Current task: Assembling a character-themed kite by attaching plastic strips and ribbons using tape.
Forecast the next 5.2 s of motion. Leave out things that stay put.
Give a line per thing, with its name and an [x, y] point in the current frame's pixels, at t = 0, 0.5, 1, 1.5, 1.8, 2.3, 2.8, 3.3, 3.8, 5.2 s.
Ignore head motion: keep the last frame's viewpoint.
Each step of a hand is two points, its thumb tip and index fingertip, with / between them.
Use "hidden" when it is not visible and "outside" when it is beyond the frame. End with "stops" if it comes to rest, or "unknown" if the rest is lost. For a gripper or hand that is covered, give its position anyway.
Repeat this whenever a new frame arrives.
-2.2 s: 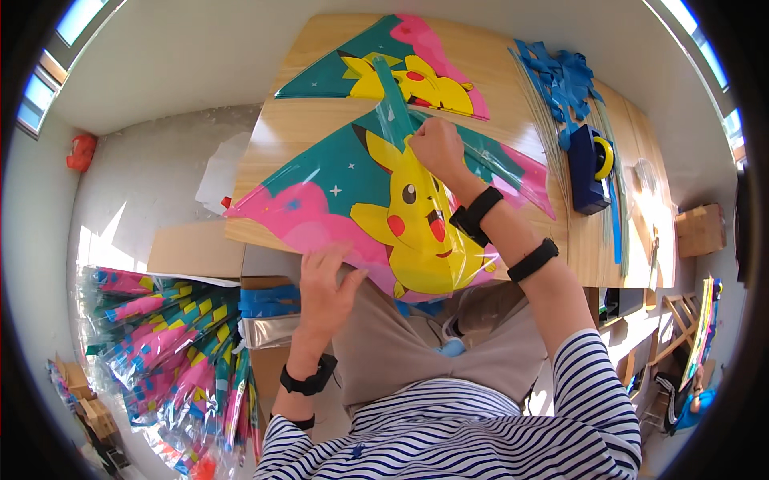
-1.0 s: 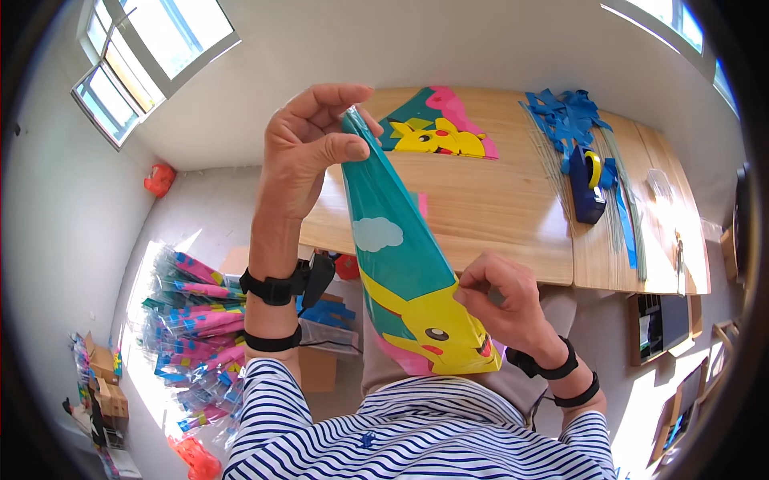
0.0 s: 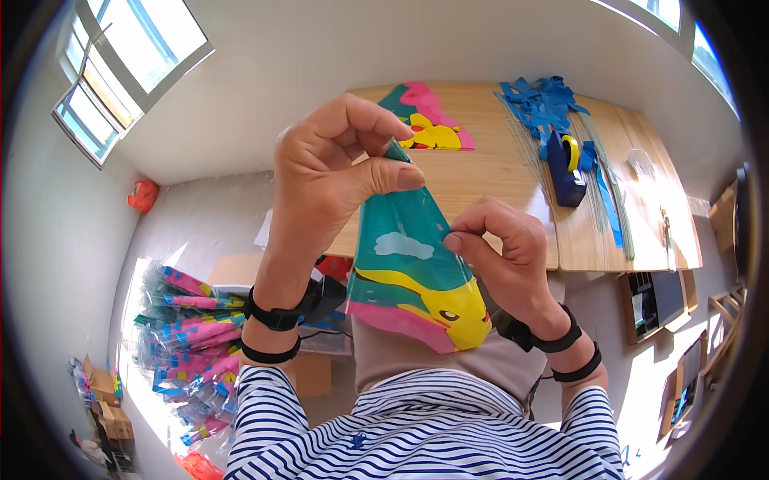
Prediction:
teal and pink Pikachu kite with blue tail: [418, 270] [420, 271] [417, 271] [420, 270] [423, 272] [422, 275] [416, 273] [419, 269] [423, 277] [427, 197]
left hand: [412, 176]/[398, 134] [395, 156]/[382, 127] [415, 187]/[410, 132] [417, 187]/[406, 146] [402, 182]/[393, 146] [428, 211]/[428, 162] [405, 182]/[393, 157] [386, 158]/[381, 132] [416, 207]/[424, 198] [228, 99]/[240, 101]
right hand: [454, 245]/[457, 235] [455, 250]/[460, 244] [456, 251]/[461, 247] [453, 253]/[460, 246] [452, 260]/[459, 254] [451, 257]/[458, 252] [449, 258]/[454, 252] [449, 245]/[456, 240] [431, 230]/[440, 222] [551, 246]/[555, 209]

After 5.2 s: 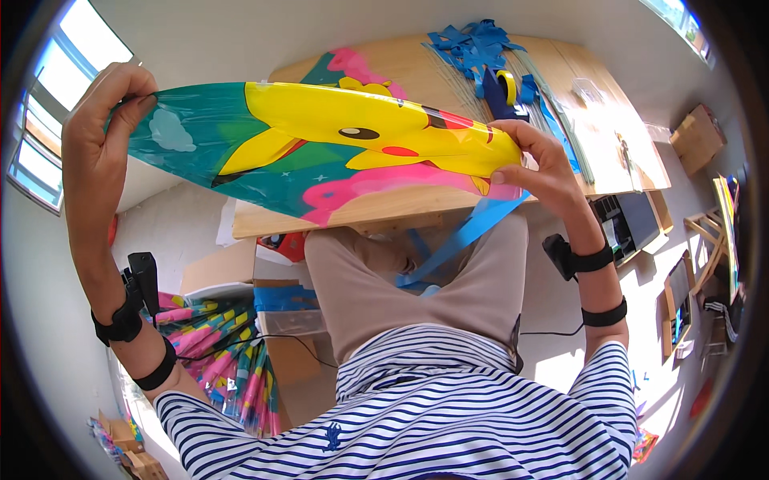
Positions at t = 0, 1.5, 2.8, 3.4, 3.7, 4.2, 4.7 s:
teal and pink Pikachu kite with blue tail: [336, 142] [335, 235] hidden [358, 132] [356, 142] [359, 153] [358, 154]
left hand: [137, 100]/[148, 99] [119, 154]/[127, 164] outside/[224, 0] [305, 189]/[306, 186] [305, 194]/[305, 192] [305, 203]/[306, 201] [305, 211]/[306, 199]
right hand: [491, 173]/[489, 135] [443, 206]/[445, 188] unknown

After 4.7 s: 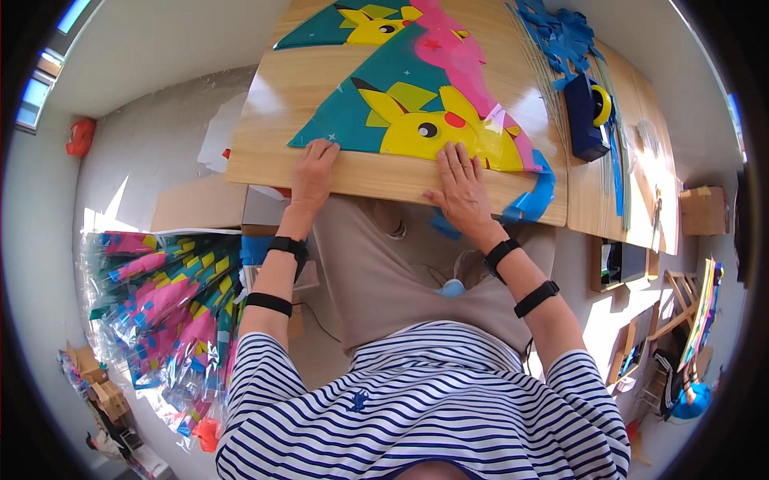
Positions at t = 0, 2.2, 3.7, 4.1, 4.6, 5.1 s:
teal and pink Pikachu kite with blue tail: [421, 110] [432, 110] [422, 114] [433, 110] [417, 122] [410, 135]
left hand: [331, 161]/[336, 147] [404, 187]/[400, 157] [520, 248]/[513, 232] [477, 271]/[475, 265] [299, 271]/[306, 253] [188, 180]/[207, 172]
right hand: [428, 193]/[444, 153] [479, 204]/[502, 175] [514, 196]/[520, 172] [475, 182]/[478, 156] [416, 208]/[421, 192] [406, 194]/[410, 164]

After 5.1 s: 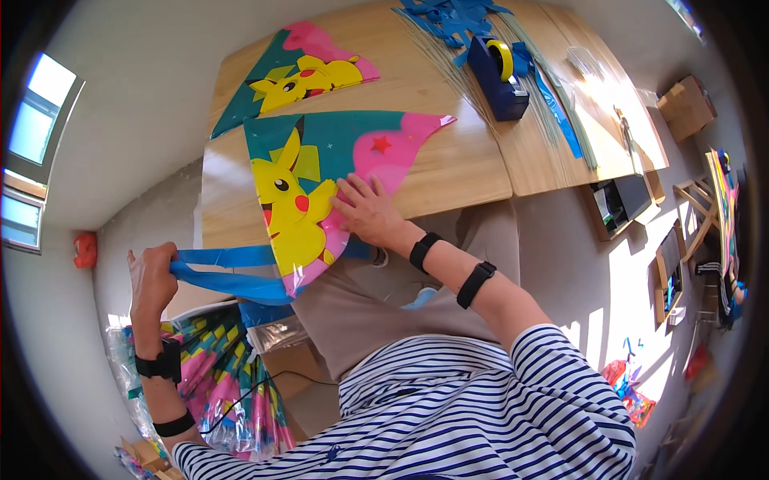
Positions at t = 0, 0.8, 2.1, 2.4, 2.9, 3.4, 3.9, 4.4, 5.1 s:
teal and pink Pikachu kite with blue tail: [318, 178] [314, 175] [313, 181] [322, 176] [328, 172] [324, 163] [306, 160] stops
short blue plastic ribbon strip: hidden hidden hidden hidden [462, 58] [457, 56] [433, 123] [405, 207] [454, 240]
left hand: [163, 271]/[173, 262] [122, 318]/[125, 309] [100, 300]/[100, 302] [214, 147]/[218, 146] [303, 178]/[306, 155] [290, 188]/[290, 158] [290, 218]/[281, 184] [387, 223]/[390, 216] [379, 255]/[375, 243]
right hand: [344, 228]/[336, 201] [343, 226]/[335, 198] [336, 227]/[332, 199] [335, 223]/[330, 194] [435, 104]/[435, 98] [452, 89]/[453, 86] [422, 175]/[425, 173] [403, 273]/[402, 266] [445, 193]/[432, 196]

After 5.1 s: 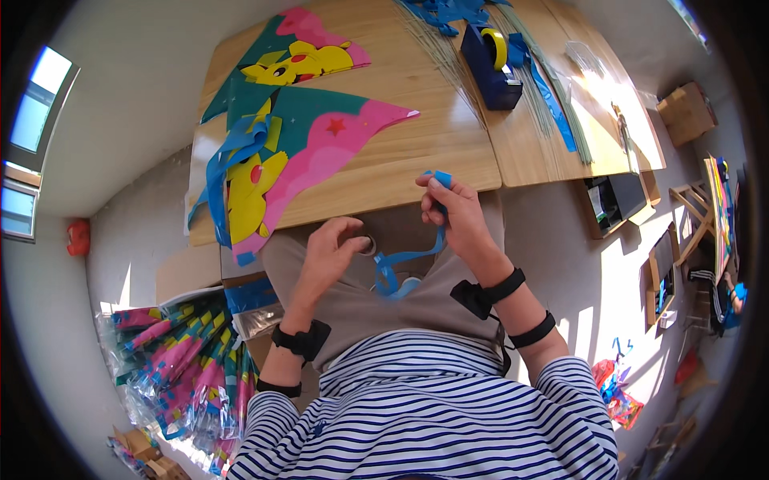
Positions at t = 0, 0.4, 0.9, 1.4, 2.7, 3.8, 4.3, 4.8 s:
short blue plastic ribbon strip: [437, 228] [417, 223] [393, 227] [387, 232] [387, 249] [377, 233] [398, 184] [399, 181]
left hand: [363, 242]/[358, 230] [310, 190]/[294, 166] [336, 206]/[334, 200] [372, 207]/[370, 201] [362, 255]/[355, 244] [372, 214]/[369, 205] [369, 203]/[368, 181] [388, 204]/[378, 187]
right hand: [430, 179]/[418, 183] [414, 191]/[400, 183] [393, 214]/[376, 206] [408, 244]/[392, 250] [404, 246]/[397, 232] [385, 240]/[385, 233] [405, 194]/[406, 203] [409, 194]/[413, 204]

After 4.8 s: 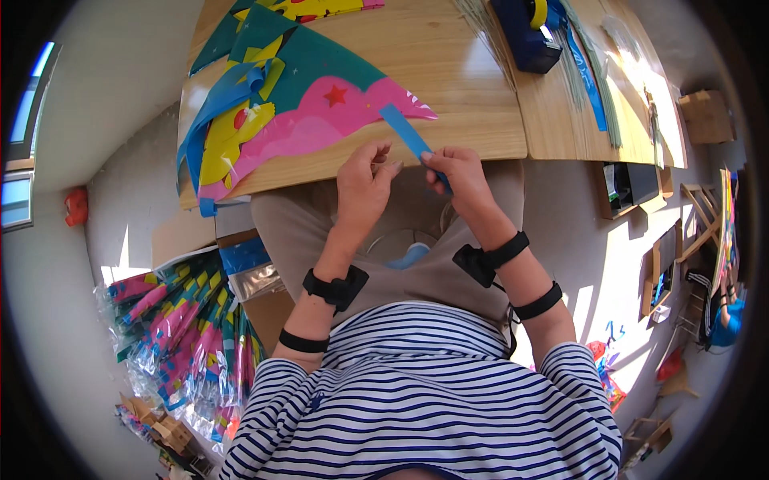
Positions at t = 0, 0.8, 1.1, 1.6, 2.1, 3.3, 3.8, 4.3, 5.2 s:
short blue plastic ribbon strip: [415, 142] [401, 190] [405, 183] [396, 214] [399, 210] [438, 154] [438, 153] [438, 154] [426, 146]
left hand: [399, 165]/[388, 145] [370, 166]/[364, 158] [366, 161]/[360, 155] [344, 219]/[341, 224] [352, 211]/[346, 212] [420, 161]/[419, 129] stops
right hand: [423, 155]/[426, 166] [416, 198]/[422, 213] [427, 196]/[428, 199] [469, 198]/[466, 194] [460, 207]/[461, 200] [457, 168]/[455, 171] [457, 168]/[455, 171] [457, 169]/[455, 171] [557, 50]/[563, 50]

